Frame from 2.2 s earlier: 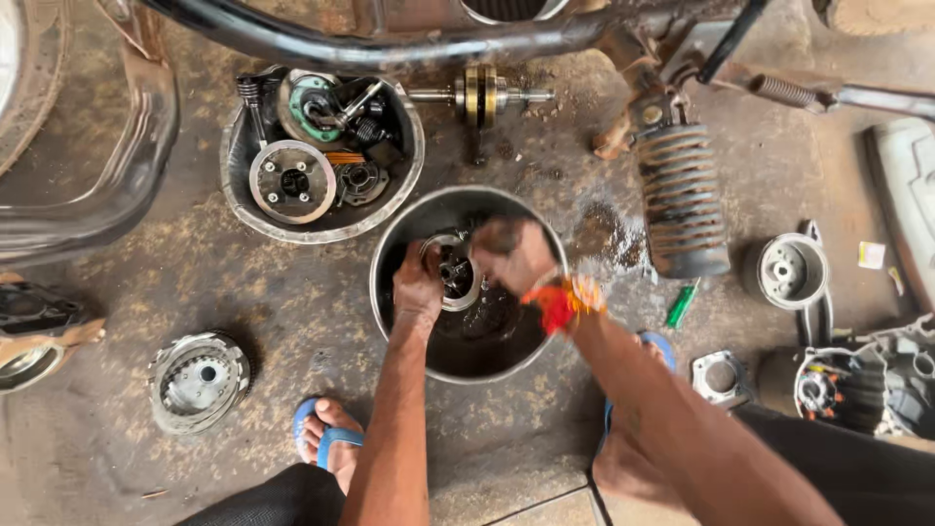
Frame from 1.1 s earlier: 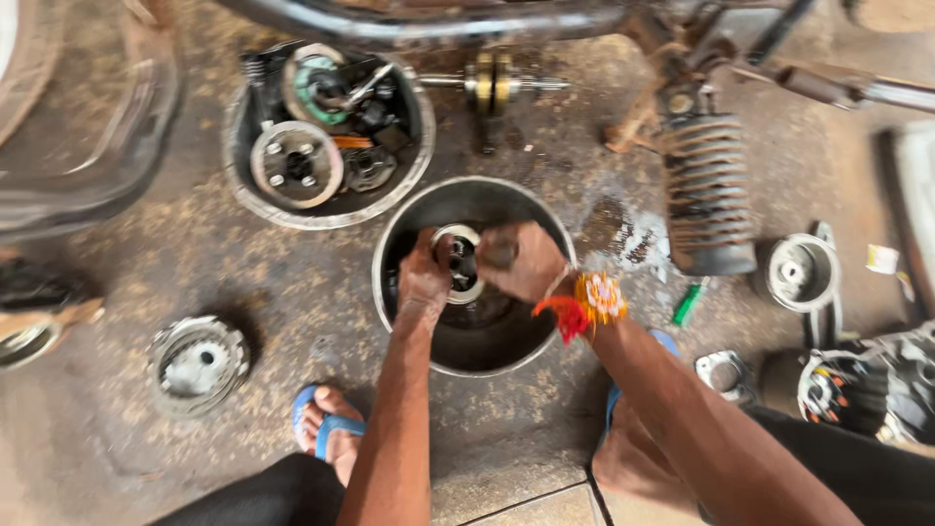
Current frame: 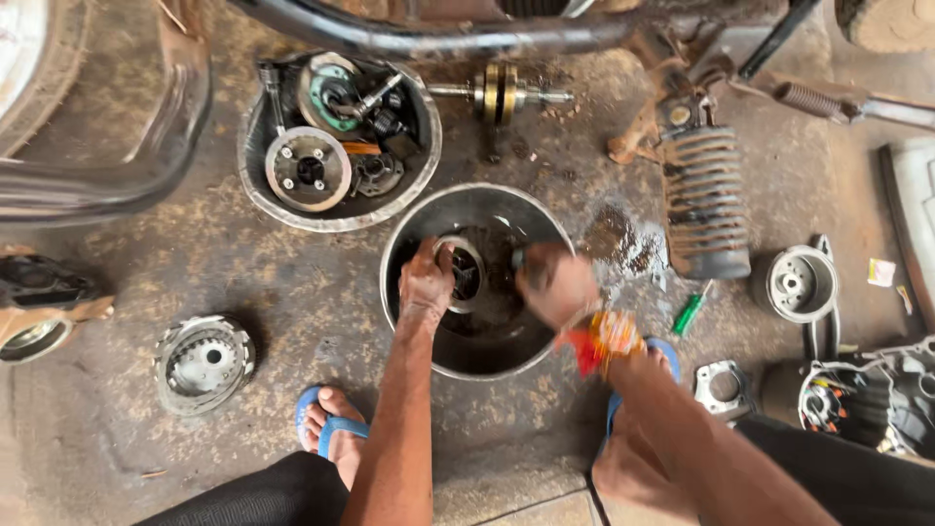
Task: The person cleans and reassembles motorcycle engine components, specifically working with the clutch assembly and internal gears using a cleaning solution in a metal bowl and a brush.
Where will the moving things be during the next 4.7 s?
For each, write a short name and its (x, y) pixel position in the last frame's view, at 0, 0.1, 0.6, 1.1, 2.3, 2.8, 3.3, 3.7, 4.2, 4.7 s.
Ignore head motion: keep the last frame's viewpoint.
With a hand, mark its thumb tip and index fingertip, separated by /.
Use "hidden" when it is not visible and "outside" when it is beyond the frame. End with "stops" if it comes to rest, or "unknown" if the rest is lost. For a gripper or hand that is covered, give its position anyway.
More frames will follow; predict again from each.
toothed metal clutch hub: (459, 273) (460, 273) (460, 280) (461, 286) (460, 269) (462, 272) (462, 275) (464, 269) (438, 267) (444, 274)
dark cleaning brush: (529, 269) (516, 295) (485, 253) (476, 263) (491, 257) (490, 270) (519, 287) (552, 268) (511, 269) (495, 268)
left hand: (445, 244)/(436, 239) (444, 242)/(437, 238) (433, 248)/(431, 251) (434, 248)/(436, 256) (437, 251)/(446, 240) (434, 258)/(439, 246) (425, 249)/(427, 242) (471, 297)/(474, 257) (408, 256)/(416, 252) (416, 263)/(424, 262)
right hand: (514, 283)/(517, 264) (506, 304)/(510, 290) (475, 267)/(483, 258) (470, 267)/(478, 257) (472, 270)/(476, 272) (475, 277)/(483, 271) (517, 290)/(521, 274) (535, 273)/(543, 262) (497, 289)/(502, 288) (492, 275)/(492, 269)

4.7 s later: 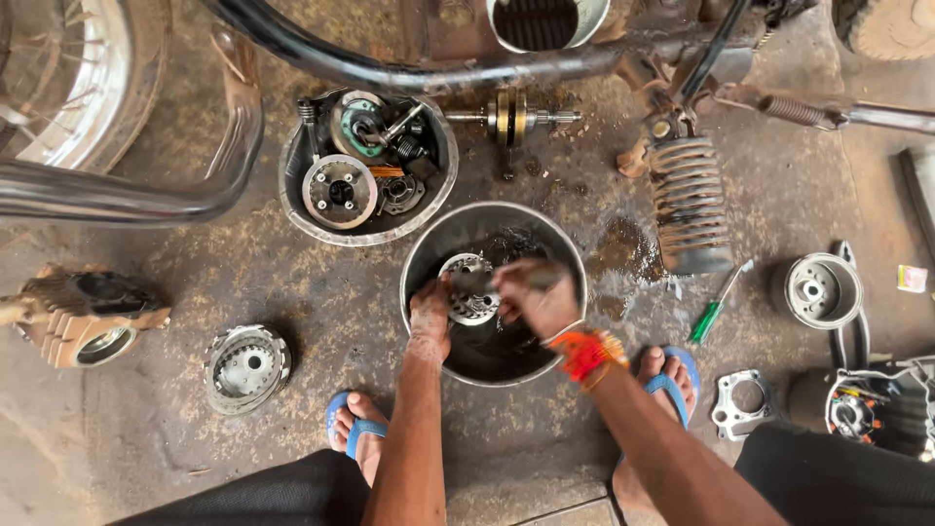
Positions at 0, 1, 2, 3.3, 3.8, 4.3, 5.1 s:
dark cleaning brush: (514, 279) (476, 287) (520, 261) (486, 312) (515, 272) (525, 299) (542, 304)
right hand: (511, 286)/(512, 281) (478, 283)/(480, 274) (502, 268)/(512, 263) (488, 306)/(498, 304) (503, 286)/(504, 277) (516, 285)/(515, 297) (541, 309)/(541, 300)

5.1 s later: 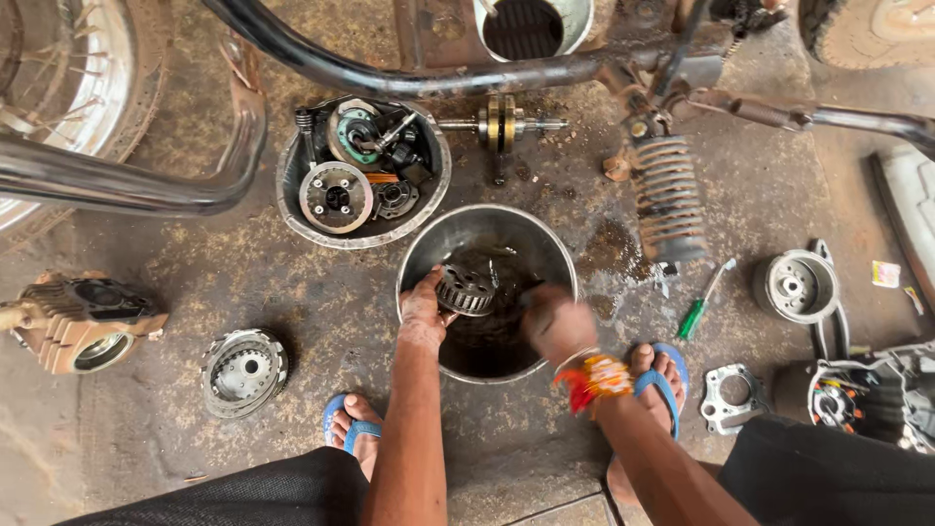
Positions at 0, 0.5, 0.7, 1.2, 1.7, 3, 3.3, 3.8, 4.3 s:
toothed metal clutch hub: (466, 289) (469, 285) (461, 292) (459, 273) (464, 271) (464, 272) (465, 279) (459, 276) (474, 277)
dark cleaning brush: (532, 300) (521, 267) (511, 276) (530, 277) (515, 281) (540, 258) (533, 261) (510, 275) (534, 255)
left hand: (440, 266)/(439, 270) (445, 268)/(444, 269) (441, 268)/(436, 272) (477, 293)/(463, 276) (483, 293)/(469, 274) (492, 300)/(473, 277) (489, 302)/(473, 285) (491, 297)/(478, 275) (493, 305)/(474, 285)
right hand: (532, 305)/(531, 296) (499, 273)/(498, 270) (503, 272)/(506, 273) (511, 288)/(513, 296) (509, 271)/(509, 278) (520, 265)/(523, 266) (511, 269)/(516, 271) (496, 282)/(498, 277) (516, 266)/(520, 272)

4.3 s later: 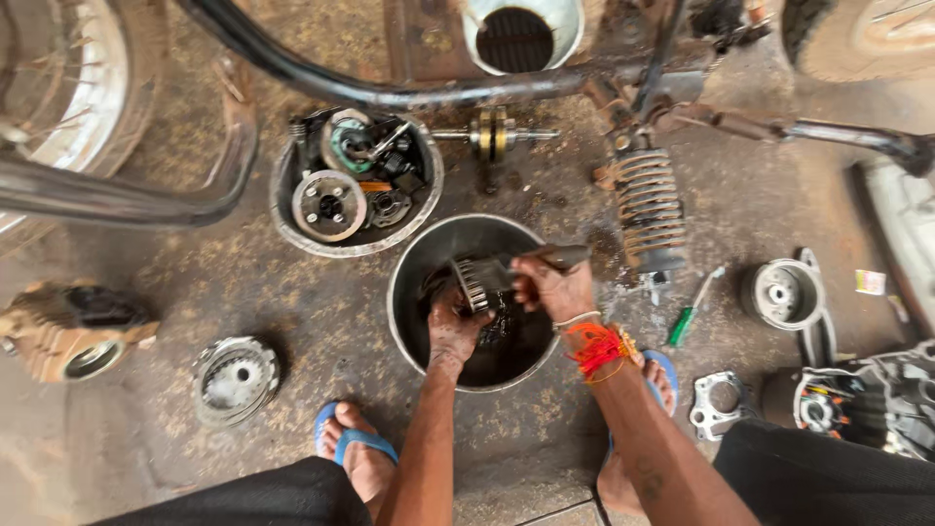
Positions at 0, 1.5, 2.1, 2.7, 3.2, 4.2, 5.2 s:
toothed metal clutch hub: (473, 285) (472, 285) (465, 294) (465, 285) (457, 289) (471, 282) (498, 275)
dark cleaning brush: (532, 263) (522, 296) (525, 277) (500, 317) (526, 265) (546, 320) (541, 326)
black rubber fuel hose: (662, 56) (662, 56) (662, 56) (662, 56) (662, 56) (662, 56) outside
left hand: (492, 312)/(474, 293) (482, 307)/(470, 280) (480, 318)/(465, 282) (478, 310)/(464, 291) (475, 316)/(466, 292) (484, 292)/(468, 265) (540, 212)/(543, 193)
right hand: (515, 274)/(519, 279) (510, 309)/(507, 303) (505, 280)/(508, 282) (500, 334)/(499, 314) (510, 268)/(514, 269) (596, 293)/(604, 300) (580, 74)/(601, 75)

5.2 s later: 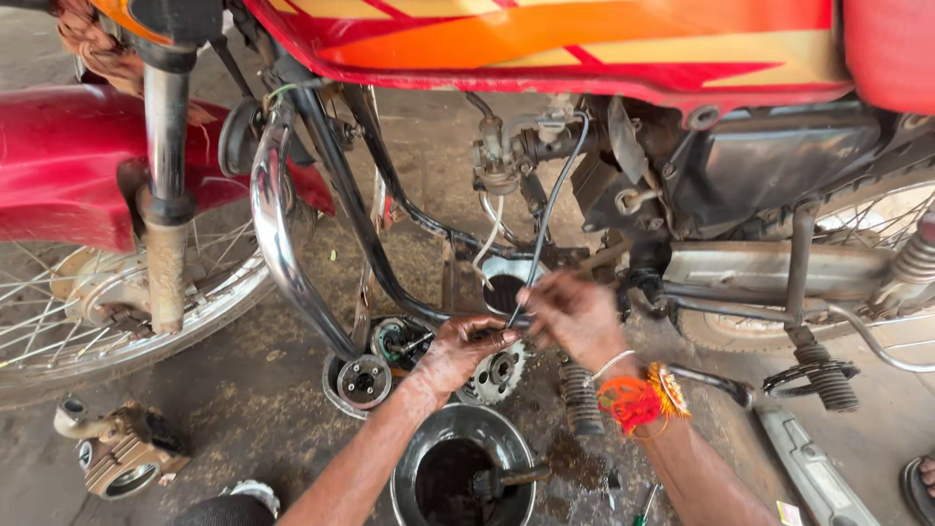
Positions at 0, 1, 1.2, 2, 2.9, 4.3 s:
toothed metal clutch hub: (492, 370) (496, 364) (492, 355) (504, 364) (483, 345) (483, 362)
black rubber fuel hose: (552, 202) (530, 238) (530, 212) (579, 222) (569, 230) (593, 251)
left hand: (514, 339)/(517, 335) (506, 331)/(511, 334) (498, 325)/(504, 325) (504, 377)/(502, 343) (453, 321)/(466, 324) (492, 332)/(537, 347)
right hand: (530, 286)/(538, 289) (555, 101)/(566, 125) (559, 179)/(561, 194) (556, 316)/(549, 316) (547, 308)/(539, 308) (541, 304)/(534, 306)

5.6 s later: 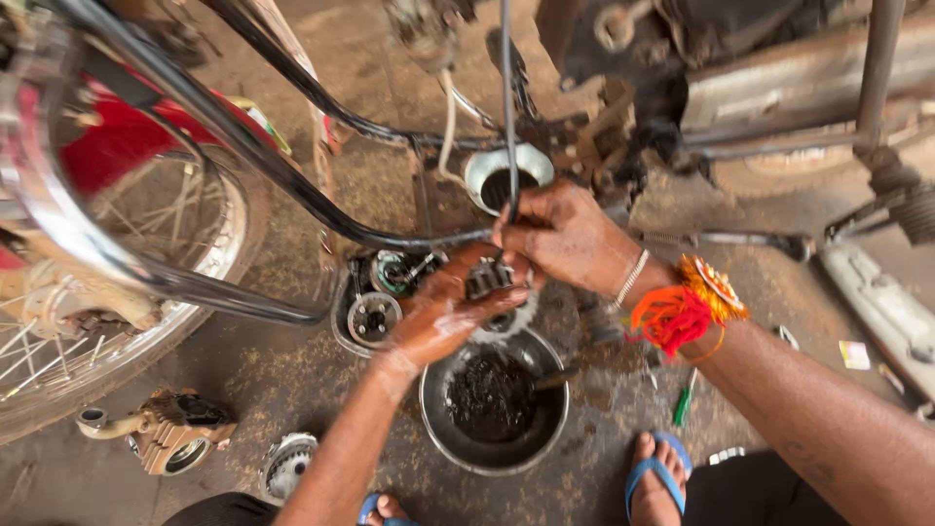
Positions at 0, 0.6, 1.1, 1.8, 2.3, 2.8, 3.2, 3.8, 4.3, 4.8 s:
toothed metal clutch hub: (497, 297) (499, 302) (494, 305) (474, 317) (468, 352) (436, 365) (323, 367) outside outside (260, 496)
black rubber fuel hose: (510, 131) (498, 137) (500, 137) (541, 146) stops
left hand: (512, 289)/(517, 260) (491, 272)/(496, 255) (485, 270)/(489, 263) (483, 337)/(470, 298) (453, 370)/(467, 336) (427, 390)/(430, 354) (333, 372)/(313, 364) outside (216, 510)/outside (350, 307)/(342, 301)
right hand: (505, 236)/(502, 243) outside outside (584, 220)/(593, 217) (582, 270)/(594, 256) (594, 257)/(606, 251) (585, 260)/(592, 261) (573, 379)/(578, 380) (529, 316)/(533, 296) (535, 392)/(530, 368)

